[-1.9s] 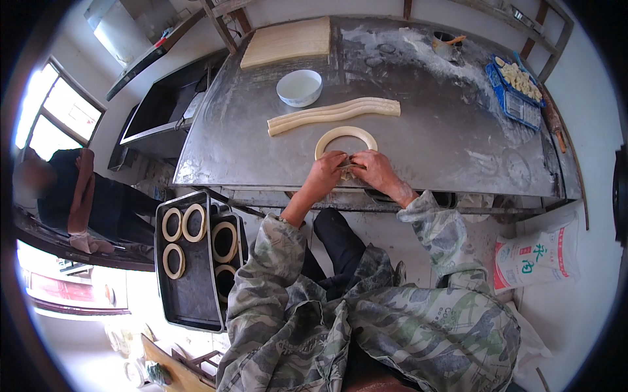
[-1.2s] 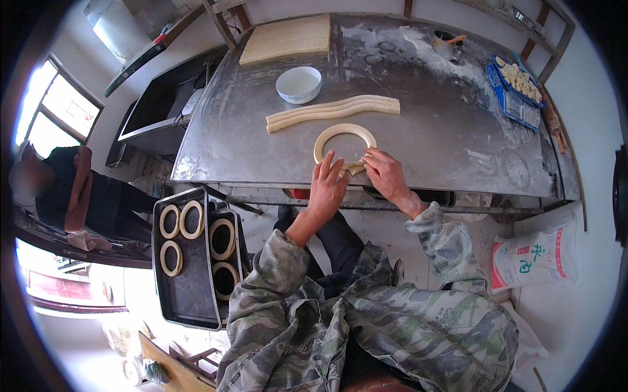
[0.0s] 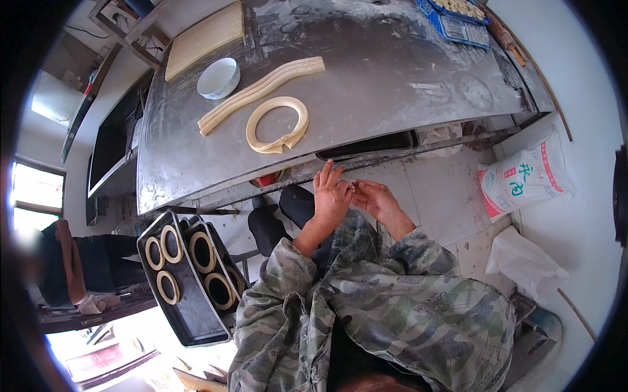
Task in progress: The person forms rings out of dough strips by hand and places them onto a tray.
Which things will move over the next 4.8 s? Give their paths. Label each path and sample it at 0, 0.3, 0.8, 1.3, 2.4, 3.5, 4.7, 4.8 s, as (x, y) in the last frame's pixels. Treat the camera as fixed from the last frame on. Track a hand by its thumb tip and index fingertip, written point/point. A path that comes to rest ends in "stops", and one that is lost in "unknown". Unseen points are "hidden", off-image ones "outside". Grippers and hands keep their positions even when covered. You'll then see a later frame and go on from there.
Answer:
dough ring: (277, 124) (277, 124) (277, 124) (277, 124) (277, 124) (277, 124) (284, 132) (290, 131)
small dough scrap: (351, 185) (355, 185) (375, 201) (390, 216) hidden hidden hidden hidden
left hand: (349, 190)/(347, 187) (350, 192)/(351, 187) (368, 207)/(374, 200) (384, 217)/(391, 211) (370, 201)/(377, 196) (270, 126)/(267, 116) (264, 140)/(266, 128) (266, 123)/(266, 111)
right hand: (363, 183)/(355, 181) (364, 183)/(357, 180) (380, 204)/(375, 200) (394, 216)/(389, 211) (452, 254)/(443, 258) (391, 145)/(393, 133) (318, 117)/(314, 108) (304, 107)/(303, 98)

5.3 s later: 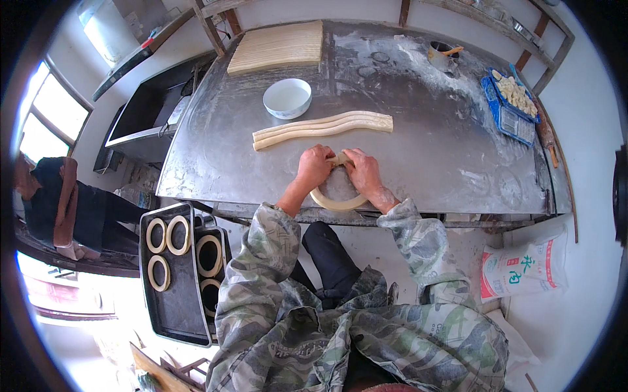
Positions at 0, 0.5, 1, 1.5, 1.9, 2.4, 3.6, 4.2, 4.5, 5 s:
dough ring: (339, 182) (339, 183) (339, 183) (340, 182) (338, 184) (339, 184) (339, 185) (338, 184) (337, 182) (336, 169)
left hand: (331, 163)/(332, 157) (332, 164)/(333, 159) (335, 164)/(333, 160) (338, 166)/(337, 162) (337, 163)/(334, 162) (336, 165)/(334, 161) (333, 165)/(333, 164) (336, 161)/(334, 160) (317, 175)/(311, 171) (318, 196)/(318, 182)
right hand: (349, 163)/(345, 152) (345, 162)/(339, 154) (344, 161)/(339, 151) (347, 167)/(344, 145) (336, 172)/(337, 145) (344, 167)/(336, 147) (341, 169)/(342, 152) (350, 171)/(350, 155) (360, 169)/(358, 162) (366, 188)/(361, 173)

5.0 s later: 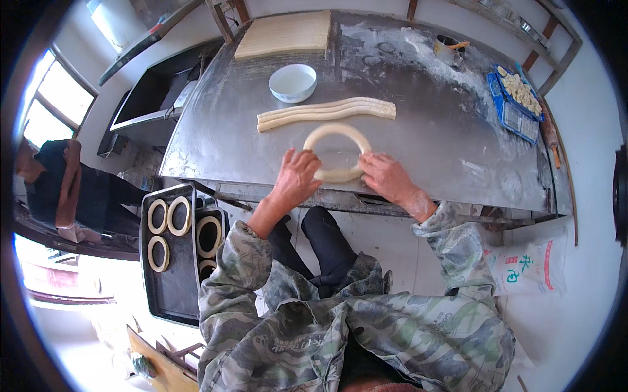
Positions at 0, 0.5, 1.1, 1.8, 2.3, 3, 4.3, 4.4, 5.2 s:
dough ring: (337, 152) (335, 158) (335, 158) (337, 159) (336, 160) (337, 162) (186, 242) (182, 242) (182, 253)
left hand: (318, 179)/(319, 164) (333, 184)/(335, 176) (338, 185)/(339, 176) (344, 183)/(345, 178) (329, 185)/(330, 179) (312, 161)/(303, 159) (169, 253)/(167, 244) (166, 254)/(164, 246) (169, 264)/(164, 259)
right hand: (366, 172)/(361, 157) (342, 181)/(338, 173) (345, 177)/(338, 161) (352, 177)/(344, 164) (346, 179)/(346, 177) (328, 164)/(331, 159) (184, 223)/(181, 221) (180, 225)/(178, 223) (244, 214)/(244, 213)

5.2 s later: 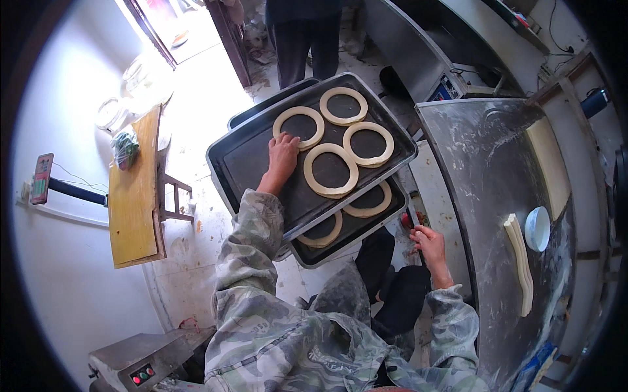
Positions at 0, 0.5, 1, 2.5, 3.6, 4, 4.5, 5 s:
dough ring: (298, 127) (298, 129) (301, 129) (498, 275) (497, 282) stops
left hand: (295, 148)/(298, 138) (288, 133)/(280, 130) (288, 116)/(291, 120) (481, 259)/(487, 261) (477, 282)/(482, 281) (477, 284)/(480, 282) (478, 289)/(483, 288) (473, 285)/(479, 285)
right hand: (417, 231)/(414, 226) (405, 228)/(403, 221) (418, 238)/(415, 233) (478, 293)/(489, 286) (483, 291)/(483, 287) (479, 291)/(480, 286) (481, 298)/(482, 294) (477, 296)/(482, 290)

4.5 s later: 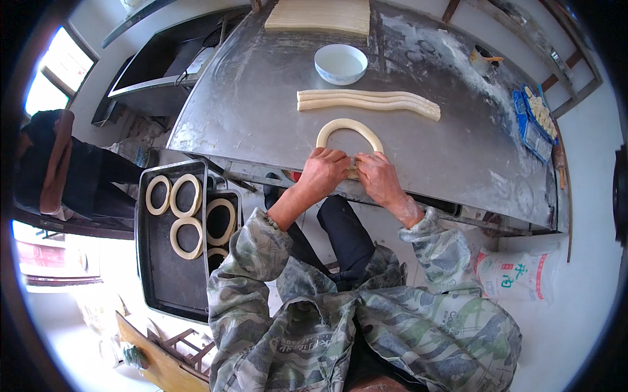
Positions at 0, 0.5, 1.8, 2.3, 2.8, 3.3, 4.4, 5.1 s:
dough ring: (349, 148) (350, 149) (350, 148) (347, 148) (345, 164) (191, 237) (151, 247) (158, 243)
left hand: (344, 172)/(348, 166) (337, 175)/(342, 169) (315, 165)/(319, 153) (321, 146)/(311, 142) (322, 146)/(329, 146) (185, 232)/(185, 220) (174, 229)/(169, 231) (283, 132)/(280, 114)
right hand: (359, 172)/(358, 167) (354, 175)/(353, 166) (326, 170)/(323, 159) (369, 142)/(377, 134) (370, 141)/(361, 142) (210, 199)/(204, 196) (247, 208)/(245, 207) (356, 139)/(352, 127)

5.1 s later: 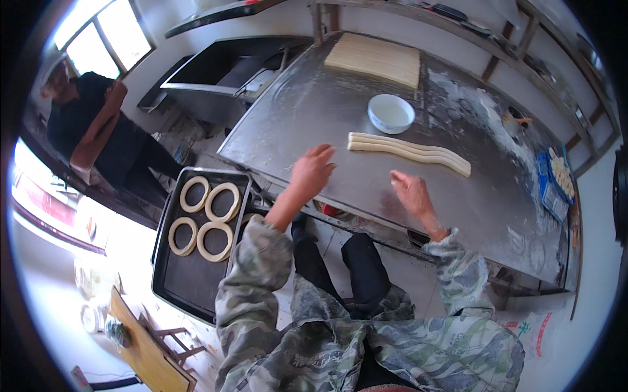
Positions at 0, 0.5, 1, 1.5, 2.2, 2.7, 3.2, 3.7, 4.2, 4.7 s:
dough strip: (410, 156) (402, 160) (407, 168) (414, 172) stops
left hand: (332, 166)/(332, 149) (366, 165)/(368, 158) (359, 175)/(359, 171) (364, 183)/(359, 175) (399, 204)/(405, 199) (406, 208)/(410, 202) (405, 209)/(411, 201) (403, 206)/(409, 198) (405, 205)/(404, 206) (406, 202)/(404, 202)
right hand: (394, 183)/(392, 172) (432, 171)/(428, 165) (452, 177)/(450, 176) (458, 188)/(458, 183) (434, 208)/(431, 202) (420, 209)/(418, 203) (417, 209)/(416, 199) (420, 205)/(419, 205) (418, 205)/(415, 205) (416, 204)/(411, 200)

